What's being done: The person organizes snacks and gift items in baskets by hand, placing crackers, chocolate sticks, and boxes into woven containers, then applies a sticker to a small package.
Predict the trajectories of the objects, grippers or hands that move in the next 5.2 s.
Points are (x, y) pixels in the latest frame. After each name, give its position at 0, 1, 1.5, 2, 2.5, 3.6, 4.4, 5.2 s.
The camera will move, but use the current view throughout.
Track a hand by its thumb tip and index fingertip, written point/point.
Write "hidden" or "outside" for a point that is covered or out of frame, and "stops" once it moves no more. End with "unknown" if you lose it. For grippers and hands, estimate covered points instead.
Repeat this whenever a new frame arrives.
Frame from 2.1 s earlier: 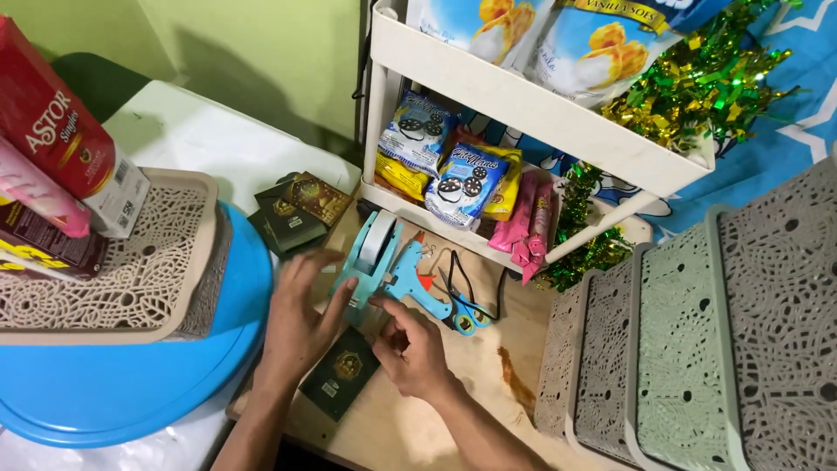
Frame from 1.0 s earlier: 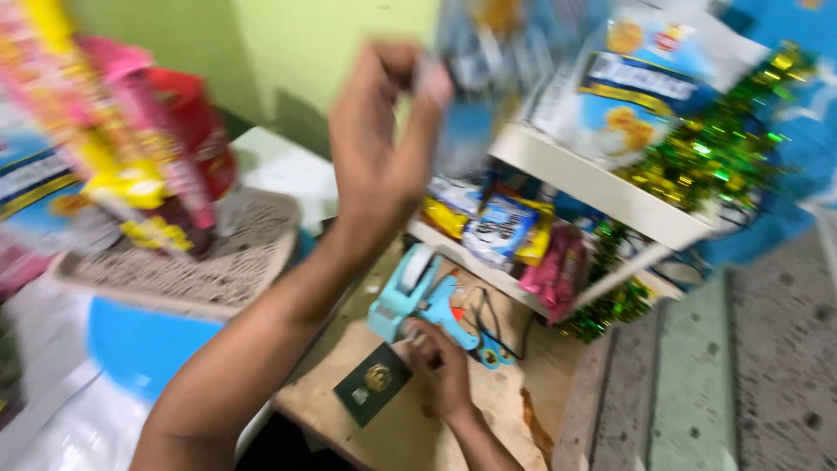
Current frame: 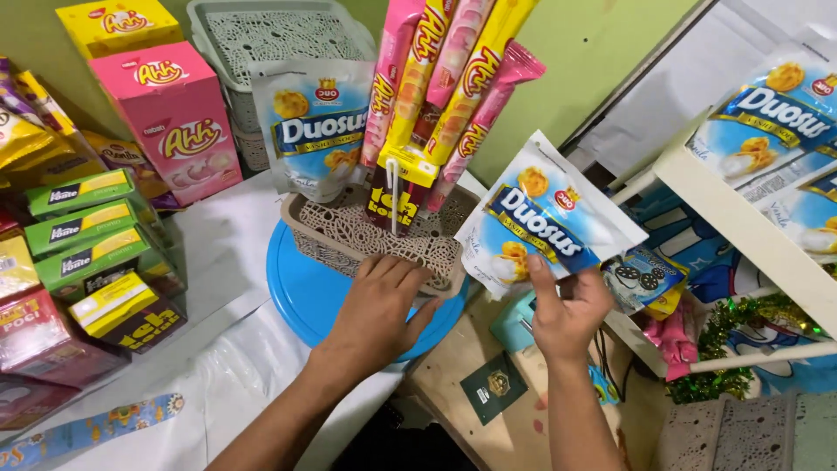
blue and white Duosus snack pouch: (543, 222) (463, 252) (453, 262) (394, 253) (398, 253) (397, 246) stops
beige woven basket with attached snacks: (379, 238) (392, 230) (397, 229) (401, 246) stops
round blue turntable: (360, 290) (354, 275) (352, 268) (355, 281) stops
left hand: (433, 298)/(431, 273) (405, 271)/(393, 264) (393, 307)/(413, 253) (389, 305)/(387, 252) (389, 309)/(389, 246) (399, 300)/(396, 245) (391, 291)/(391, 258) (394, 291)/(390, 263)
right hand: (532, 258)/(550, 238) (453, 312)/(490, 263) (443, 306)/(464, 267) (401, 312)/(426, 260) (402, 315)/(427, 263) (401, 320)/(416, 275) (402, 318)/(415, 273) (404, 310)/(426, 250)

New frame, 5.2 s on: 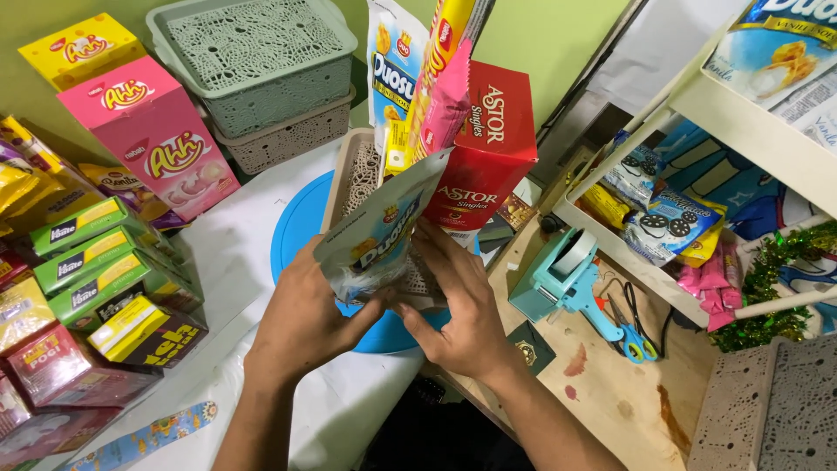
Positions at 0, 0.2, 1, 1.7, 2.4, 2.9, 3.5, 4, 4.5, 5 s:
left hand: (386, 284)/(378, 256) (391, 288)/(380, 255) outside/(493, 442) (553, 278)/(543, 257) (552, 290)/(544, 265) (546, 301)/(534, 283) (537, 308)/(527, 288) (537, 308)/(530, 289) stops
right hand: (397, 304)/(412, 237) (397, 308)/(412, 240) (575, 331)/(579, 324) (559, 315)/(569, 299) (559, 309)/(570, 301) (559, 309)/(567, 301) (558, 309)/(562, 293) (559, 310)/(553, 297) stops

